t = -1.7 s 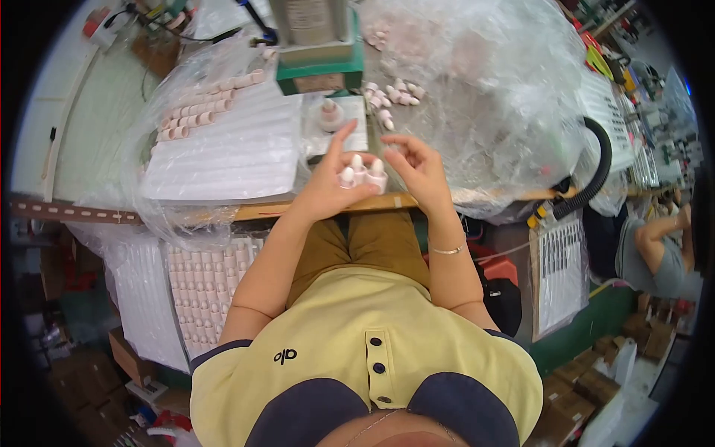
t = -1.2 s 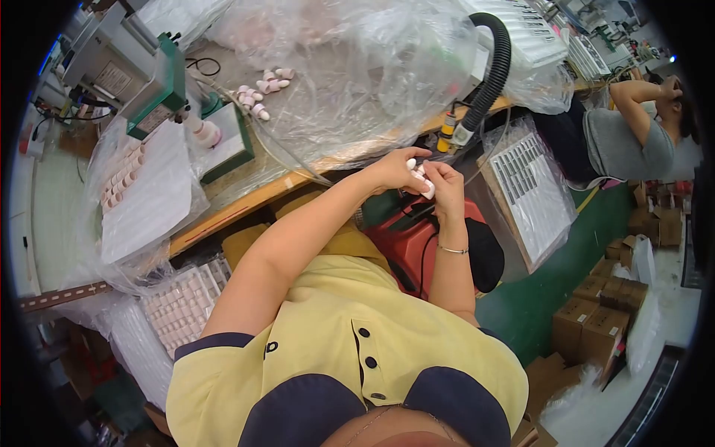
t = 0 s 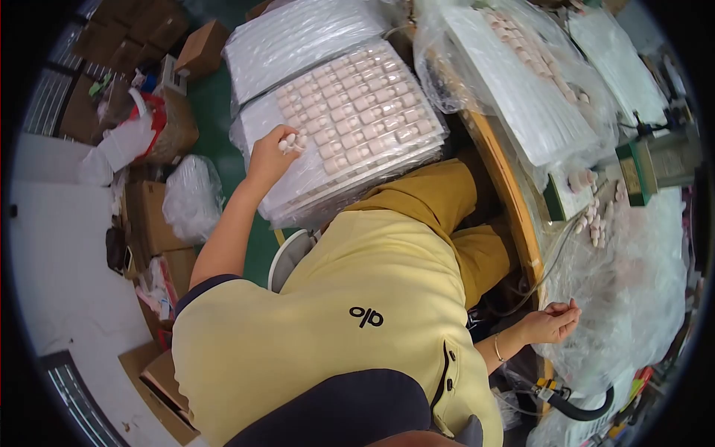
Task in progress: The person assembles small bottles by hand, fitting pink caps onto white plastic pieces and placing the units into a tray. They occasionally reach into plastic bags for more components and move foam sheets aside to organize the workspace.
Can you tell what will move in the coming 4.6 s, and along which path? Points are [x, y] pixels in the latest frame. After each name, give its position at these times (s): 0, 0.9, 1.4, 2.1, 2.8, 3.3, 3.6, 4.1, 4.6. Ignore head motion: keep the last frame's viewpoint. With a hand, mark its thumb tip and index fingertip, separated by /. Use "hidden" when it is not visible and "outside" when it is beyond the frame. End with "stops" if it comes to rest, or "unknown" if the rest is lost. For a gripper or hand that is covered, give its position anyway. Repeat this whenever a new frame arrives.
bunch of pink dropper caps: [292, 143] [312, 123] hidden hidden hidden hidden hidden hidden hidden
assembled pink dropper cap: [585, 177] [585, 177] [585, 177] [585, 177] [585, 177] [586, 176] [572, 127] stops
pink cap collar: hidden hidden hidden [581, 146] [595, 204] [604, 190] [593, 179] stops
white dropper bulb insert: hidden hidden [597, 226] [607, 218] [601, 221] [612, 203] [602, 177] stops
pink cap collar: hidden hidden hidden [582, 100] [582, 100] [582, 100] [582, 100] [574, 98] [581, 137]
left hand: [305, 155]/[303, 138] [317, 126]/[304, 105] [502, 28]/[511, 27] [571, 149]/[573, 143] [587, 206]/[596, 198] [593, 183]/[590, 174] [580, 118]/[583, 121] [574, 105]/[577, 92] [583, 141]/[585, 141]
right hand: [580, 311]/[573, 302] [599, 240]/[611, 237] [594, 228]/[596, 227] [592, 220]/[602, 220] [584, 217]/[588, 215] [598, 200]/[606, 200] [585, 177]/[594, 181] [590, 232]/[592, 237] [590, 225]/[594, 227]

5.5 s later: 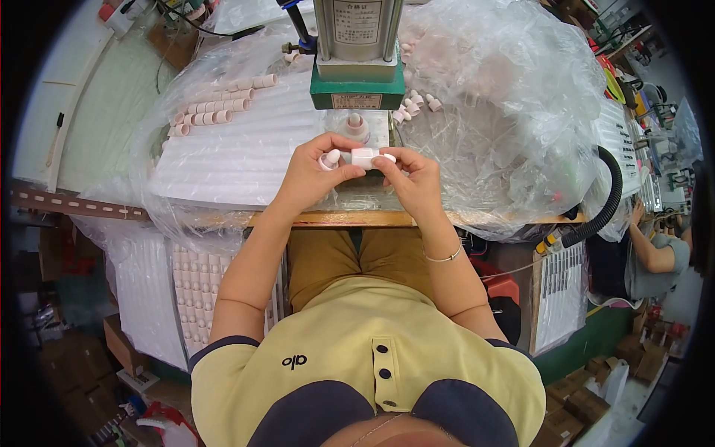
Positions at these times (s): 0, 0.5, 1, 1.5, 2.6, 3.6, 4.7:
assembled pink dropper cap: [330, 160] [336, 163] [292, 124] hidden [313, 154] [334, 170] [360, 185]
pink cap collar: [354, 124] [354, 124] [307, 105] hidden [326, 154] hidden hidden
white dropper bulb insert: [354, 117] [354, 117] hidden hidden [327, 146] hidden hidden
pink cap collar: [362, 158] [364, 166] [357, 127] stops
white dropper bulb insert: [387, 159] [383, 168] [355, 117] stops
pink cap collar: [222, 116] [222, 116] [222, 116] [217, 114] [342, 147] [365, 166] [389, 174]
white dropper bulb insert: hidden hidden hidden hidden [405, 128] [388, 166] [418, 176]
left hand: [362, 166]/[358, 153] [362, 166]/[362, 167] [292, 99]/[294, 95] [217, 124]/[217, 107] [341, 156]/[342, 145] [366, 184]/[366, 161] [393, 184]/[390, 180]
right hand: [375, 166]/[377, 158] [372, 180]/[374, 159] [355, 131]/[360, 120] [427, 108]/[433, 99] [402, 136]/[403, 117] [380, 169]/[380, 161] [405, 167]/[405, 172]

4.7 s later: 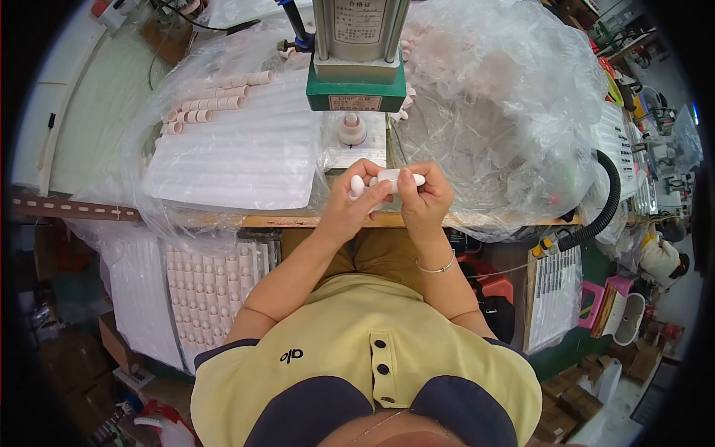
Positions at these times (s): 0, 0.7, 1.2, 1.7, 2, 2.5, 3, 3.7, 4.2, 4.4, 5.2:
assembled pink dropper cap: [356, 188] [365, 188] [380, 205] [397, 233] [393, 223] [384, 226] [381, 200] [366, 191] [375, 209] [370, 200] [337, 196]
pink cap collar: hidden hidden hidden hidden hidden [393, 245] [399, 223] [380, 222] [382, 225] [383, 226] hidden
white dropper bulb insert: hidden hidden [389, 191] hidden hidden hidden [389, 222] [368, 216] [370, 223] [372, 226] [355, 192]
pink cap collar: [388, 180] [392, 171] [403, 188] [427, 217] [432, 220] [428, 213] [424, 206] [407, 206] [420, 212] [416, 217] [380, 202]
white dropper bulb insert: [417, 180] [417, 164] [427, 181] [445, 205] [452, 213] [431, 215] [451, 193] [445, 207] [441, 217] [435, 216] [406, 208]
left hand: [391, 188]/[388, 183] [396, 182]/[388, 170] [407, 197]/[398, 186] [420, 219]/[410, 206] [416, 218]/[408, 205] [389, 198]/[414, 211] [398, 193]/[402, 197] [382, 187]/[389, 195] [401, 201]/[399, 199] [390, 198]/[393, 200] [375, 197]/[376, 195]
right hand: [404, 170]/[403, 176] [407, 156]/[404, 165] [412, 167]/[416, 184] [434, 191]/[434, 201] [440, 199]/[442, 210] [412, 214]/[424, 211] [436, 197]/[441, 189] [418, 219]/[421, 207] [428, 231]/[434, 214] [428, 232]/[435, 219] [392, 217]/[399, 197]

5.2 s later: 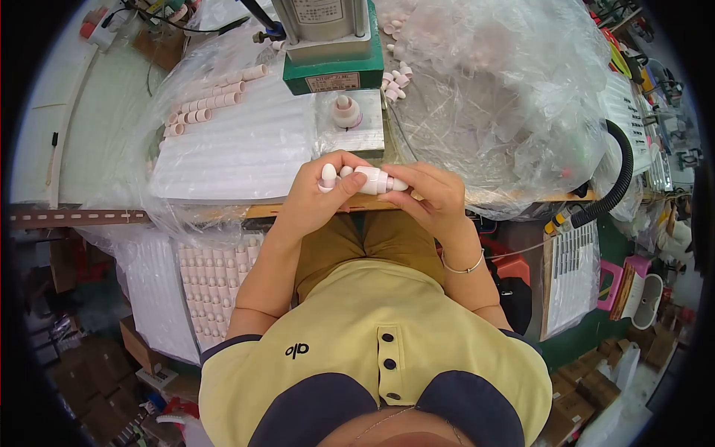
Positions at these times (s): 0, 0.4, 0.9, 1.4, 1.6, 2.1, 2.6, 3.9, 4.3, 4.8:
assembled pink dropper cap: [327, 178] [322, 172] [318, 164] [302, 148] [307, 146] [310, 147] [318, 149] [513, 234] [532, 237] [337, 285]
pink cap collar: hidden hidden [327, 154] [326, 150] [326, 148] [325, 144] [331, 146] [516, 243] [536, 246] hidden
white dropper bulb insert: [345, 172] [336, 161] [326, 148] [316, 140] [323, 141] [324, 138] [331, 142] [521, 236] [539, 241] hidden
pink cap collar: [344, 108] [344, 108] [344, 108] [344, 108] [344, 108] [344, 108] [344, 108] [516, 249] [535, 248] hidden
white dropper bulb insert: [342, 101] [342, 101] [342, 101] [342, 101] [342, 101] [342, 101] [342, 101] [525, 244] [540, 245] hidden
pink cap collar: [370, 180] [363, 174] [357, 152] [337, 142] [345, 143] [350, 142] [355, 143] [344, 109] stops
white dropper bulb insert: [397, 184] [383, 178] [382, 152] [371, 142] [371, 141] [373, 140] [375, 141] [341, 102] stops
left hand: [365, 175]/[368, 174] [355, 169]/[357, 171] [356, 165]/[354, 142] [334, 144]/[338, 135] [337, 139]/[344, 136] [344, 144]/[347, 131] [354, 151]/[356, 138] [525, 258]/[531, 223] [538, 258]/[539, 225] [357, 291]/[344, 269]
right hand: [385, 196]/[389, 173] [379, 191]/[383, 168] [371, 167]/[374, 145] [362, 155]/[362, 134] [362, 153]/[362, 132] [363, 152]/[366, 133] [362, 151]/[365, 138] [536, 241]/[531, 245] [552, 244]/[542, 236] [517, 216]/[507, 230]

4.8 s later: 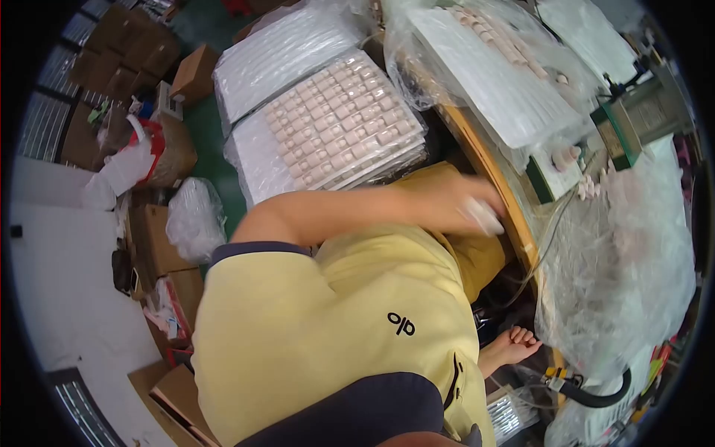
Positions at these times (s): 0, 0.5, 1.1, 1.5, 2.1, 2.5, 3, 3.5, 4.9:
assembled pink dropper cap: [478, 212] [276, 193] hidden hidden hidden hidden hidden hidden hidden
pink cap collar: hidden hidden hidden hidden hidden [499, 37] [569, 133] [573, 152] [579, 155]
white dropper bulb insert: hidden hidden hidden hidden [596, 218] [578, 209] [583, 146] [586, 165] [585, 151]
left hand: [486, 233]/[494, 212] [283, 205]/[279, 188] [284, 183]/[276, 155] [257, 162]/[259, 155] [481, 33]/[491, 31] [492, 47]/[498, 40] [563, 135]/[565, 145] [567, 150]/[559, 161] [565, 112]/[566, 116]
right hand: [542, 343]/[531, 341] [598, 275]/[575, 277] [600, 196]/[602, 195] [591, 191]/[593, 188] [588, 225]/[594, 230] [566, 221]/[570, 221] [564, 159]/[576, 148] [563, 172]/[575, 167] [567, 163]/[582, 161]

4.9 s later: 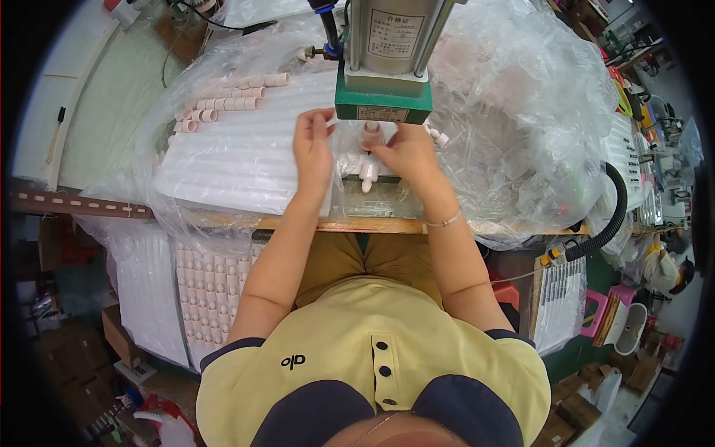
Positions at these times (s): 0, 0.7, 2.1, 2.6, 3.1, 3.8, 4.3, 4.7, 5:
pink cap collar: [372, 135] [372, 132] [372, 132] [372, 132] hidden hidden [282, 122] [323, 164] [323, 165]
white dropper bulb insert: [372, 126] [372, 126] [372, 126] [372, 126] hidden hidden [274, 126] [332, 160] [333, 160]
pink cap collar: hidden [251, 103] [372, 161] [372, 169] [391, 132] [371, 134] stops
white dropper bulb insert: hidden [440, 137] [394, 164] [391, 173] [388, 127] [371, 127] stops
pink cap collar: hidden hidden [286, 80] [286, 80] [286, 80] [284, 79] [298, 114] [354, 159] [357, 158]
left hand: [321, 116]/[327, 113] [252, 113]/[256, 96] [372, 173]/[371, 151] [367, 156]/[369, 171] [337, 103]/[345, 106] [280, 90]/[283, 75] [301, 127]/[300, 115] [352, 169]/[354, 155] [355, 165]/[354, 153]
right hand: [373, 146]/[381, 122] [438, 147]/[447, 138] [383, 171]/[385, 161] [381, 185]/[387, 164] [384, 139]/[390, 126] [433, 124]/[440, 124] [420, 128]/[425, 120] [437, 127]/[438, 124] [411, 127]/[415, 120]

